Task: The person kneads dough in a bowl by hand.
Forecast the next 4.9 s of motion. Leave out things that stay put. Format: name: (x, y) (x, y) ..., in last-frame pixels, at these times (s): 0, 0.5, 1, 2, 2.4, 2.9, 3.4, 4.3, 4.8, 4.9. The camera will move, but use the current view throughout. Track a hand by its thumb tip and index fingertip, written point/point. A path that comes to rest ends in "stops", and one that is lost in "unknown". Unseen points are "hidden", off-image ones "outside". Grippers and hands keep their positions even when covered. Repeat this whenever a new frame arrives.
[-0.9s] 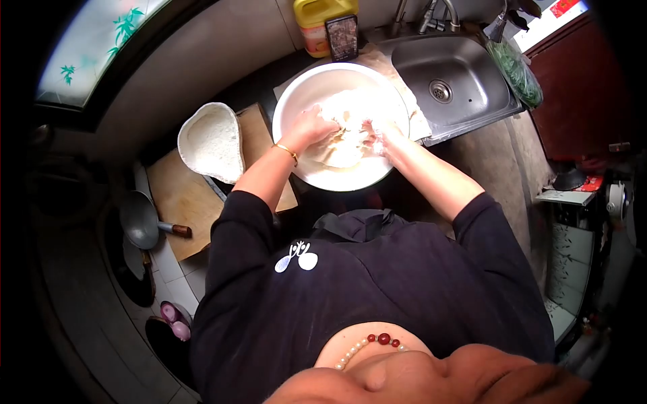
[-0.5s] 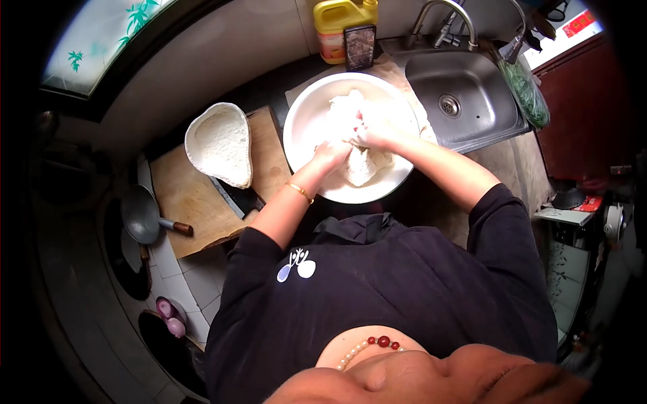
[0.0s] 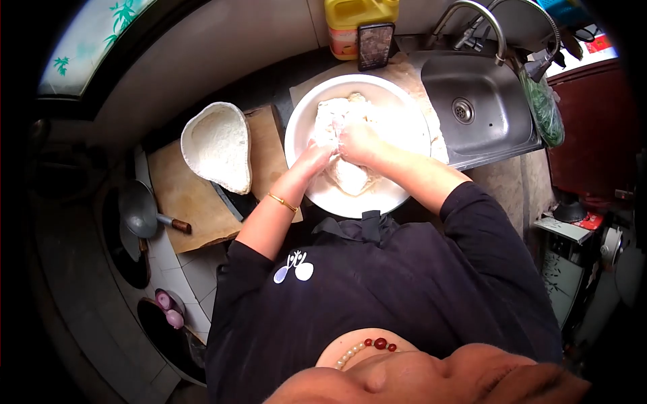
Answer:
white dough: (344, 139) (356, 146) (351, 148) (354, 147) (359, 171) (359, 150) (368, 166) (359, 152) (362, 143) (369, 148)
left hand: (341, 146)/(342, 143) (334, 136)/(331, 136) (332, 130)/(343, 135) (342, 104)/(345, 105) (354, 181)/(347, 140) (347, 131)/(340, 108) (359, 183)/(359, 145) (349, 142)/(343, 123) (355, 135)/(346, 109) (360, 146)/(357, 115)
right hand: (337, 142)/(338, 138) (373, 137)/(367, 124) (354, 167)/(356, 164) (358, 95)/(354, 99) (356, 176)/(353, 175) (361, 129)/(356, 117) (358, 151)/(359, 111) (356, 141)/(360, 126) (359, 136)/(355, 96) (367, 145)/(355, 95)

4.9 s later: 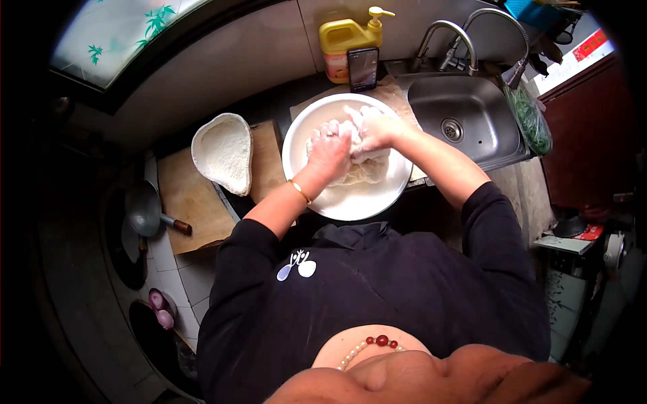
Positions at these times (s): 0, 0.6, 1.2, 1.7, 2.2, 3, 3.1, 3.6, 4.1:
white dough: (356, 156) (346, 165) (344, 154) (343, 178) (344, 158) (350, 151) (351, 154) (340, 162) (344, 157)
left hand: (348, 154)/(345, 126) (347, 183)/(335, 150) (344, 148)/(332, 129) (349, 207)/(336, 160) (340, 184)/(337, 145) (341, 154)/(347, 157) (347, 158)/(356, 162) (344, 163)/(320, 132) (341, 142)/(320, 131)
right hand: (354, 153)/(345, 110) (351, 172)/(344, 154) (350, 149)/(341, 120) (354, 175)/(346, 161) (358, 162)/(344, 132) (371, 136)/(383, 117) (359, 130)/(367, 111) (332, 146)/(333, 137) (333, 127)/(340, 117)

